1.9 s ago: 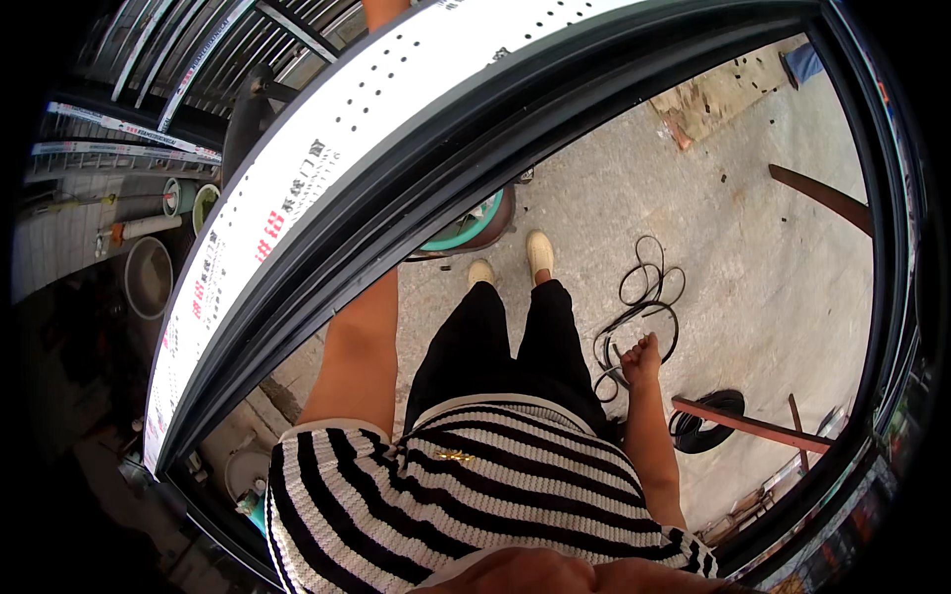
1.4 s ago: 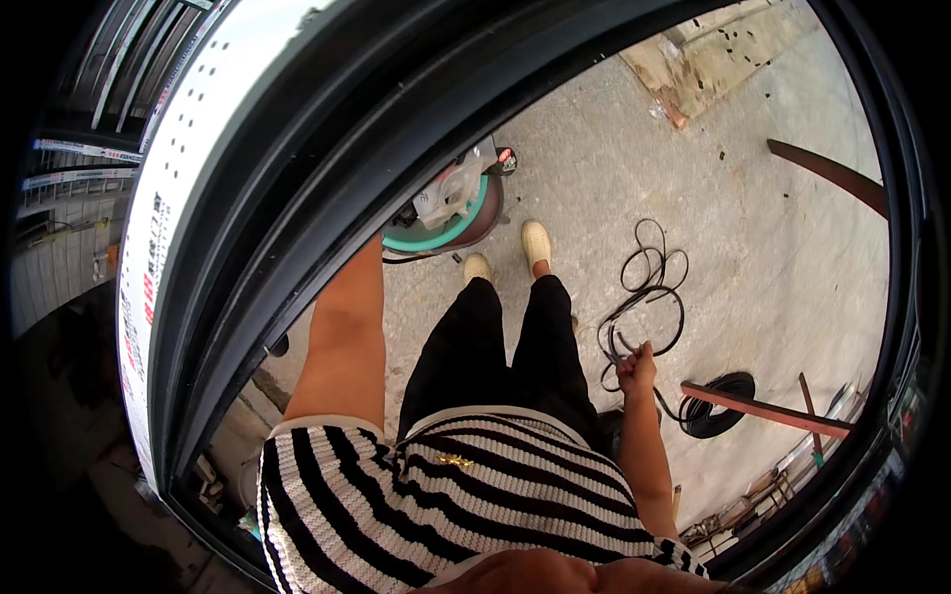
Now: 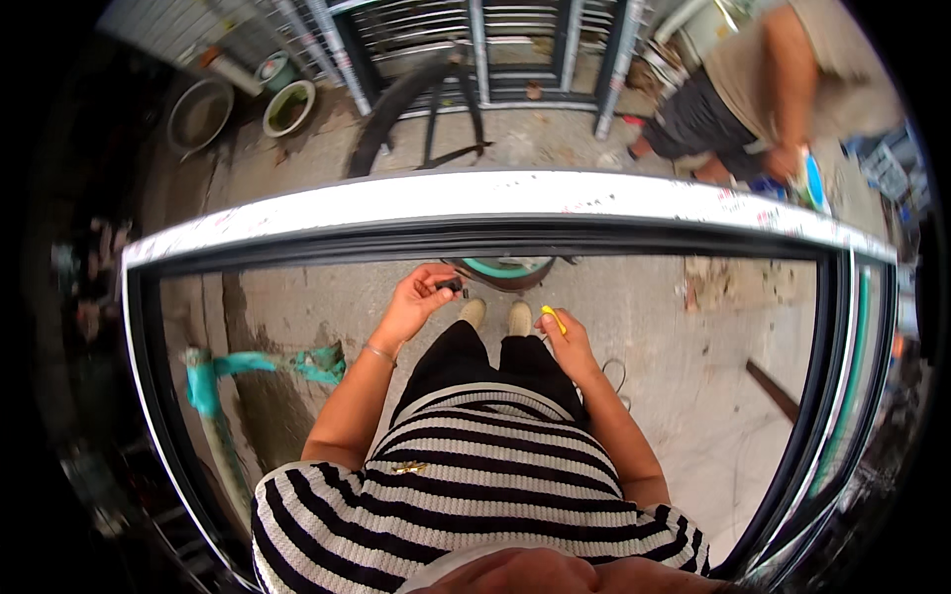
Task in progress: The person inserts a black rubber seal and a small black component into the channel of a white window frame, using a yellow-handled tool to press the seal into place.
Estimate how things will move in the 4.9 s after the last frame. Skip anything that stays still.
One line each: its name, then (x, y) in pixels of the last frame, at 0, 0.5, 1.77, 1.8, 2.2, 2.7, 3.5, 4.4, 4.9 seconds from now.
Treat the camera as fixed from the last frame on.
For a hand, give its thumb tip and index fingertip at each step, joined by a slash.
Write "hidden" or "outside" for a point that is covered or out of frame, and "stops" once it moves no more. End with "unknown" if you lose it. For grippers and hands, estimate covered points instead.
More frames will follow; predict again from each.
yellow T-handle hex key: (553, 316) (488, 305) (196, 280) (194, 283) (195, 347) (204, 302) (204, 304) (116, 227) (123, 203)
small black window fitting: (449, 285) (371, 346) (223, 388) (221, 390) (187, 384) (110, 369) (128, 302) (122, 289) (138, 285)
left hand: (451, 291)/(452, 271) (388, 354)/(372, 340) (227, 399)/(210, 372) (225, 400)/(208, 373) (194, 387)/(179, 373) (111, 371)/(108, 359) (128, 307)/(122, 297) (124, 296)/(115, 286) (149, 290)/(136, 291)
right hand: (543, 320)/(542, 323) (469, 331)/(455, 323) (194, 291)/(200, 296) (192, 294)/(198, 299) (193, 366)/(189, 363) (188, 315)/(194, 314) (196, 316)/(189, 314) (124, 238)/(122, 234) (124, 224)/(124, 224)

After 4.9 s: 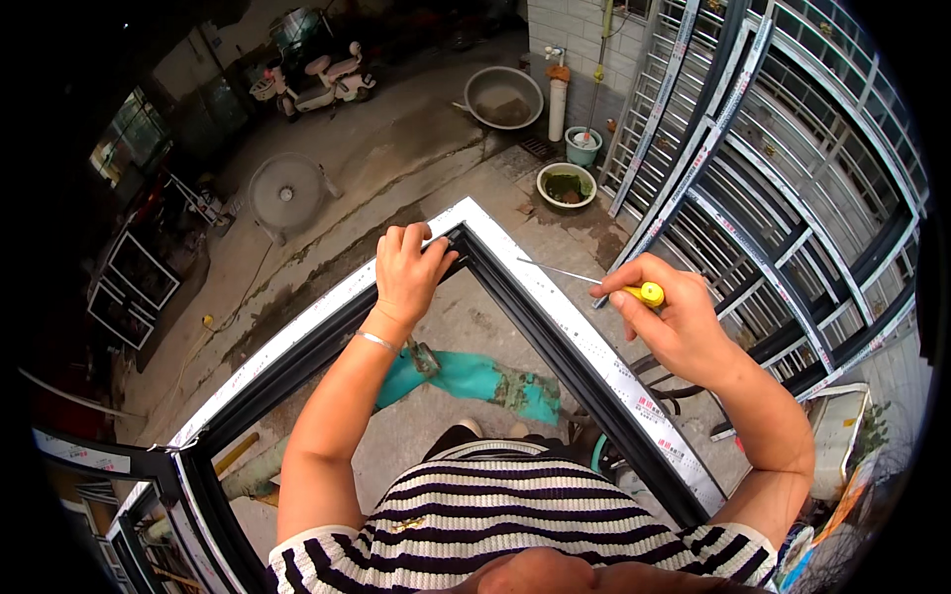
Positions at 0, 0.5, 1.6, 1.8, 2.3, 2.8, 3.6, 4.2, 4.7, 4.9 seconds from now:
yellow T-handle hex key: (643, 294) (639, 269) (477, 163) (457, 179) (437, 178) (436, 172) (441, 187) (445, 198) (452, 208) (439, 210)
left hand: (450, 256)/(444, 243) (449, 253)/(434, 249) (451, 253)/(430, 217) stops
right hand: (619, 301)/(612, 294) (613, 272)/(607, 268) (483, 174)/(476, 159) (465, 187)/(459, 173) (445, 189)/(441, 175) (447, 185)/(438, 171) (444, 198)/(409, 179) (459, 199)/(455, 178) (452, 188)/(436, 182) (459, 200)/(450, 189)

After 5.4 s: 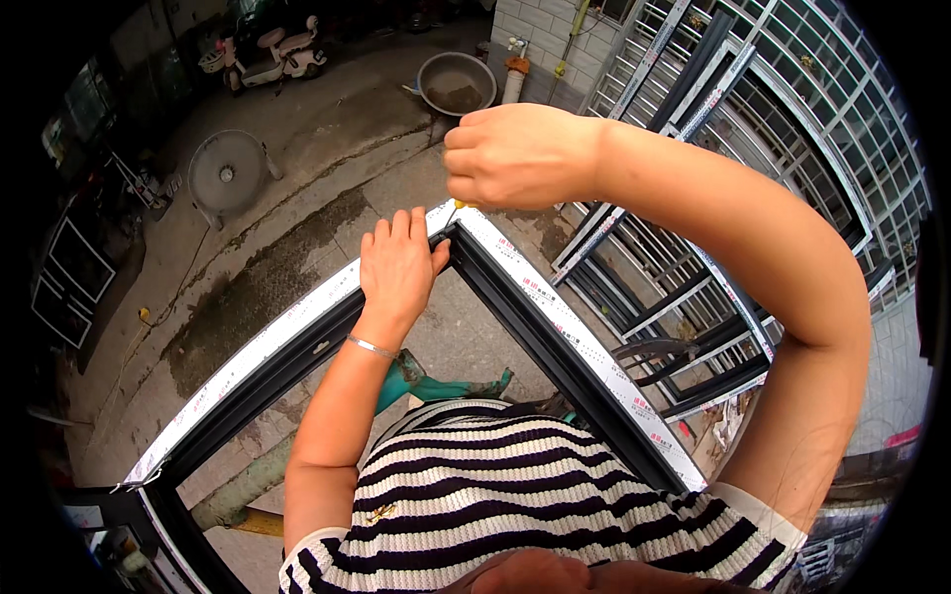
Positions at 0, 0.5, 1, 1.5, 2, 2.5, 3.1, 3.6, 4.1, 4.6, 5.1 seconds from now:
yellow T-handle hex key: (461, 203) (461, 216) (459, 199) (459, 218) (474, 209) (475, 232) (453, 199) (483, 241) (469, 228) (456, 215) (514, 376)
left hand: (440, 245)/(420, 213) (438, 245)/(417, 213) (441, 246)/(420, 213) (440, 245)/(419, 212) (442, 245)/(421, 212) (442, 245)/(421, 212) (441, 244)/(418, 212) (447, 242)/(419, 213) (443, 236)/(416, 210) (439, 232)/(414, 203) (454, 228)/(420, 202)
right hand: (471, 202)/(463, 182) (463, 208)/(467, 188) (481, 196)/(486, 185) (467, 212)/(463, 188) (489, 201)/(481, 188) (481, 219)/(459, 200) (473, 212)/(487, 205) (496, 225)/(478, 218) (498, 211)/(476, 203) (435, 208)/(447, 181) (499, 499)/(535, 458)

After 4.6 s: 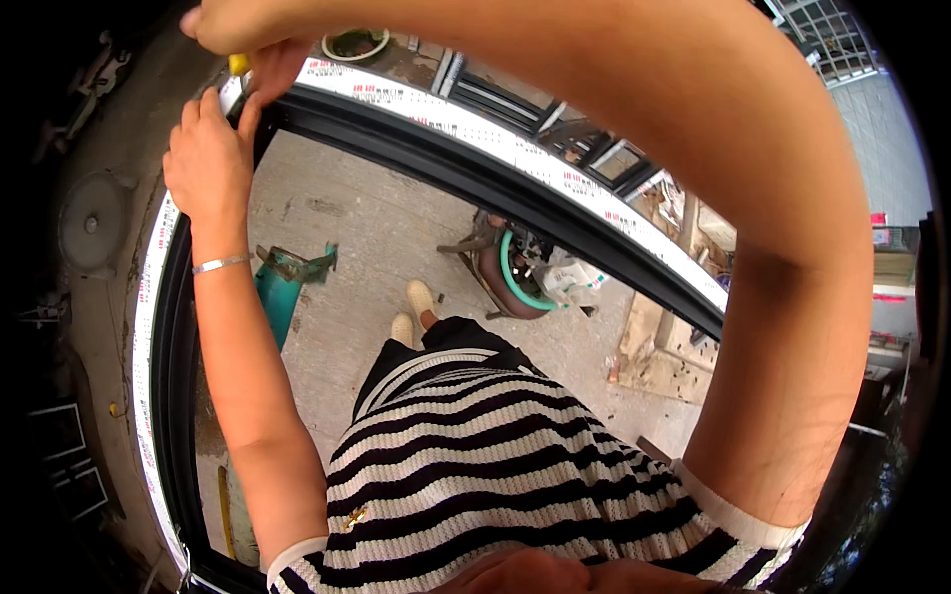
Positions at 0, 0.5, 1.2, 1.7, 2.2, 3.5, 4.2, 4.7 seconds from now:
yellow T-handle hex key: (239, 64) (228, 154) (795, 243) (557, 437) (492, 459) (474, 440) (477, 442) (487, 439)
left hand: (251, 103)/(213, 93) (263, 88)/(219, 88) (266, 82)/(227, 64) (532, 368)/(530, 360) (553, 291)/(553, 292) (545, 299)/(550, 299) (536, 276)/(536, 273) (535, 278)/(537, 274)
right hand: (208, 70)/(215, 39) (392, 411)/(413, 308) (776, 274)/(746, 265) (555, 429)/(547, 435) (498, 460)/(494, 455) (481, 442)/(476, 437) (484, 444)/(478, 440) (493, 440)/(488, 435)

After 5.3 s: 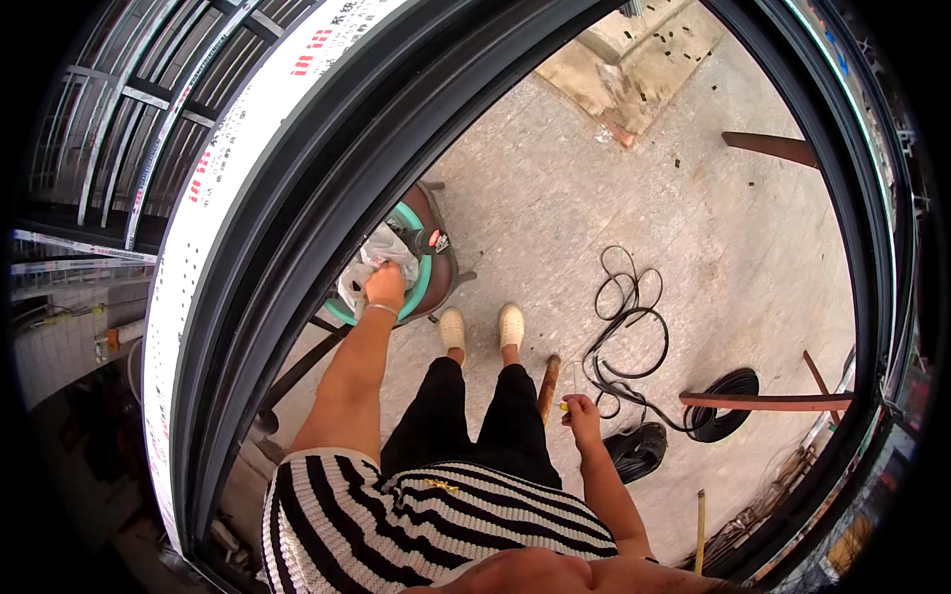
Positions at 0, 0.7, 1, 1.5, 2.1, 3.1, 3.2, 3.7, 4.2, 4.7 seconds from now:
yellow T-handle hex key: (566, 405) (568, 379) (581, 329) (672, 294) (663, 197) outside outside outside outside outside
small black window fitting: hidden hidden (391, 322) (374, 377) (400, 376) (517, 306) (518, 288) (554, 177) (471, 14) (450, 44)
left hand: (394, 273)/(392, 270) (395, 274)/(390, 267) (381, 316)/(390, 303) (360, 364)/(398, 333) (441, 402)/(418, 349) (573, 341)/(483, 269) (569, 335)/(480, 272) (573, 229)/(538, 155) (471, 60)/(443, 51) (460, 61)/(376, 2)
right hand: (570, 399)/(564, 399) (558, 386)/(563, 375) (579, 334)/(565, 332) (638, 331)/(636, 295) (522, 311)/(515, 281) (696, 116)/(644, 116) (700, 100)/(649, 102) (691, 51)/(669, 28) outside outside

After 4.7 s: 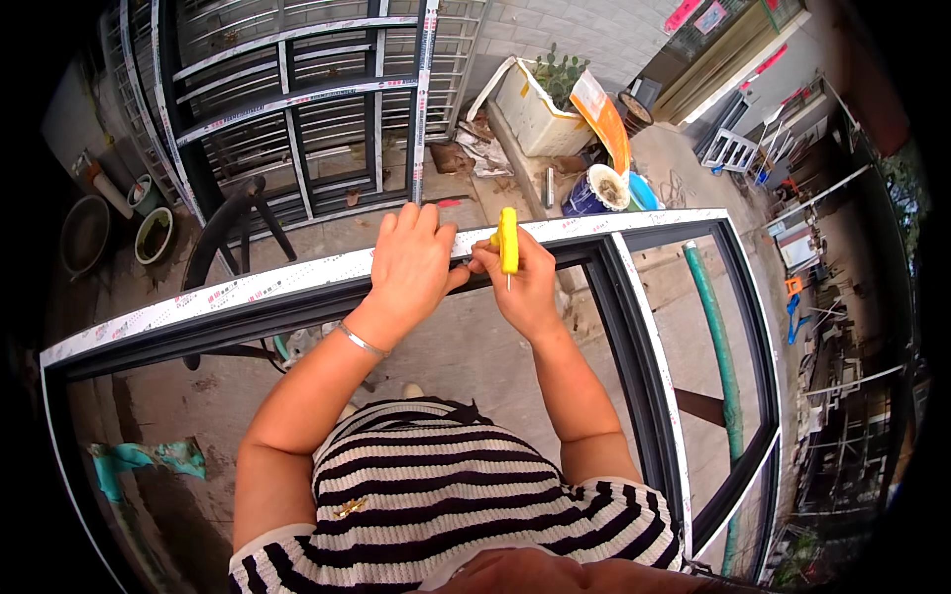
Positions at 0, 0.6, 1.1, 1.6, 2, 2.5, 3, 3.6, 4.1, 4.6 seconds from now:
yellow T-handle hex key: (507, 241) (529, 249) (501, 250) (507, 255) (508, 256) (509, 256) (510, 257) (513, 271) (516, 283) (490, 243)
right hand: (477, 248)/(484, 241) (488, 255)/(487, 250) (472, 258)/(477, 247) (529, 260)/(531, 194) (511, 255)/(506, 230) (528, 244)/(529, 232) (530, 237)/(530, 228) (526, 248)/(530, 230) (522, 264)/(523, 242) (527, 253)/(528, 237)

